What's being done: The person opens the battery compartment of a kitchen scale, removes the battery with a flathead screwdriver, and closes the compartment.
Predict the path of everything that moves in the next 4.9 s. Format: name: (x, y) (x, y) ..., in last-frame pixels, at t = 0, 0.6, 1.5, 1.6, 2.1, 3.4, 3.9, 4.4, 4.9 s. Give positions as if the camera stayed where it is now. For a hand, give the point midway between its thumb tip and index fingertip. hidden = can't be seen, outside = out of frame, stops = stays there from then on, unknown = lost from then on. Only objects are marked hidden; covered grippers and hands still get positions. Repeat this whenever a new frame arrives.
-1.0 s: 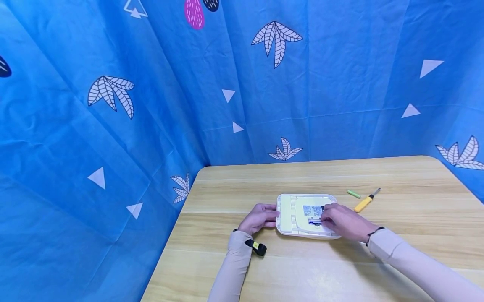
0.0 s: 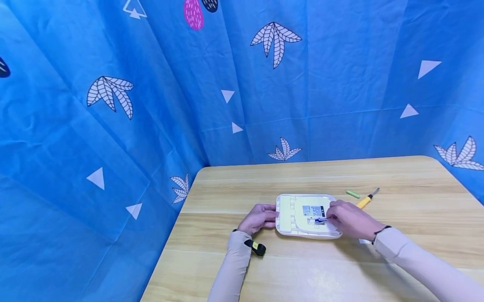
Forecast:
dark blue and silver battery: (321, 220) (330, 216) (345, 204) (348, 201) (352, 198) stops
right hand: (327, 222) (336, 218) (350, 208) (353, 206) (357, 203) (355, 205) (354, 203) (359, 215) (362, 226)

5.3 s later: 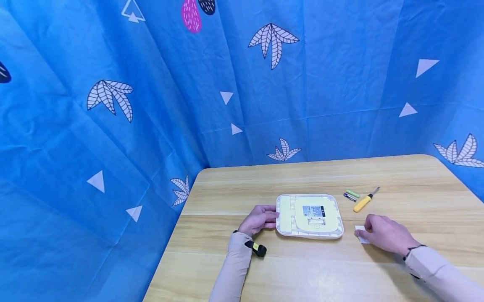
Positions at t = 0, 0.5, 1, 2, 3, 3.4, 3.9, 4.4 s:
small white battery cover: (361, 234) (360, 233) (361, 235) (350, 210) (322, 215) (316, 216) (314, 218) (313, 219)
right hand: (359, 232) (359, 235) (359, 232) (347, 212) (320, 215) (317, 219) (315, 221) (314, 226)

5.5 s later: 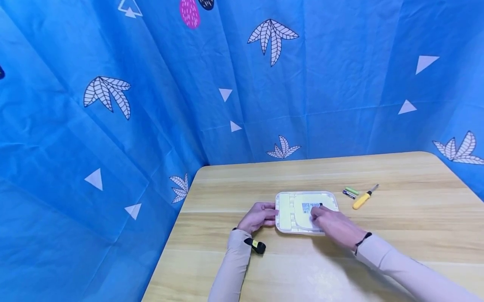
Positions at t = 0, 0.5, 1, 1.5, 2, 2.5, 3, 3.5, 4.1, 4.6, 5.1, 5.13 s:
yellow and white kitchen scale: (307, 213) (308, 213) (308, 213) (308, 213) (308, 212) (308, 213) (307, 206) (305, 199) (305, 195) (306, 194) (306, 199) (306, 199)
left hand: (276, 211) (276, 211) (276, 211) (276, 211) (276, 211) (277, 210) (275, 204) (274, 197) (275, 199) stops
right hand: (317, 223) (317, 217) (335, 207) (337, 211) (336, 213) (336, 213) (336, 207) (334, 201) (333, 197) (336, 192) (333, 196) (333, 196)

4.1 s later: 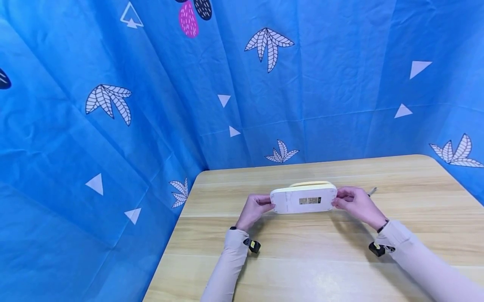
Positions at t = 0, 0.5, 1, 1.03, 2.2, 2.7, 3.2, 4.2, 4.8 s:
yellow and white kitchen scale: (303, 198) (304, 198) (304, 202) (304, 202) (306, 213) stops
left hand: (274, 202) (273, 203) (272, 206) (272, 206) (283, 220) (283, 220) (283, 221) (279, 196) (282, 199)
right hand: (330, 200) (334, 195) (330, 199) (331, 199) (331, 211) (331, 212) (331, 215) (335, 229) (334, 227)

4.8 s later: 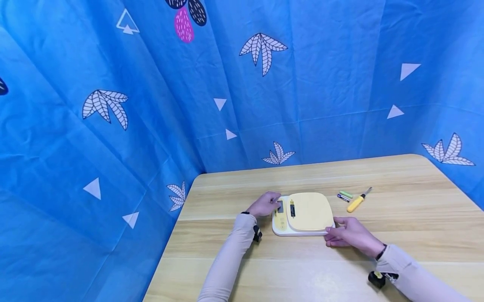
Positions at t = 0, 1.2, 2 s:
left hand: (279, 200) (277, 222) (291, 233)
right hand: (329, 226) (323, 210) (316, 201)

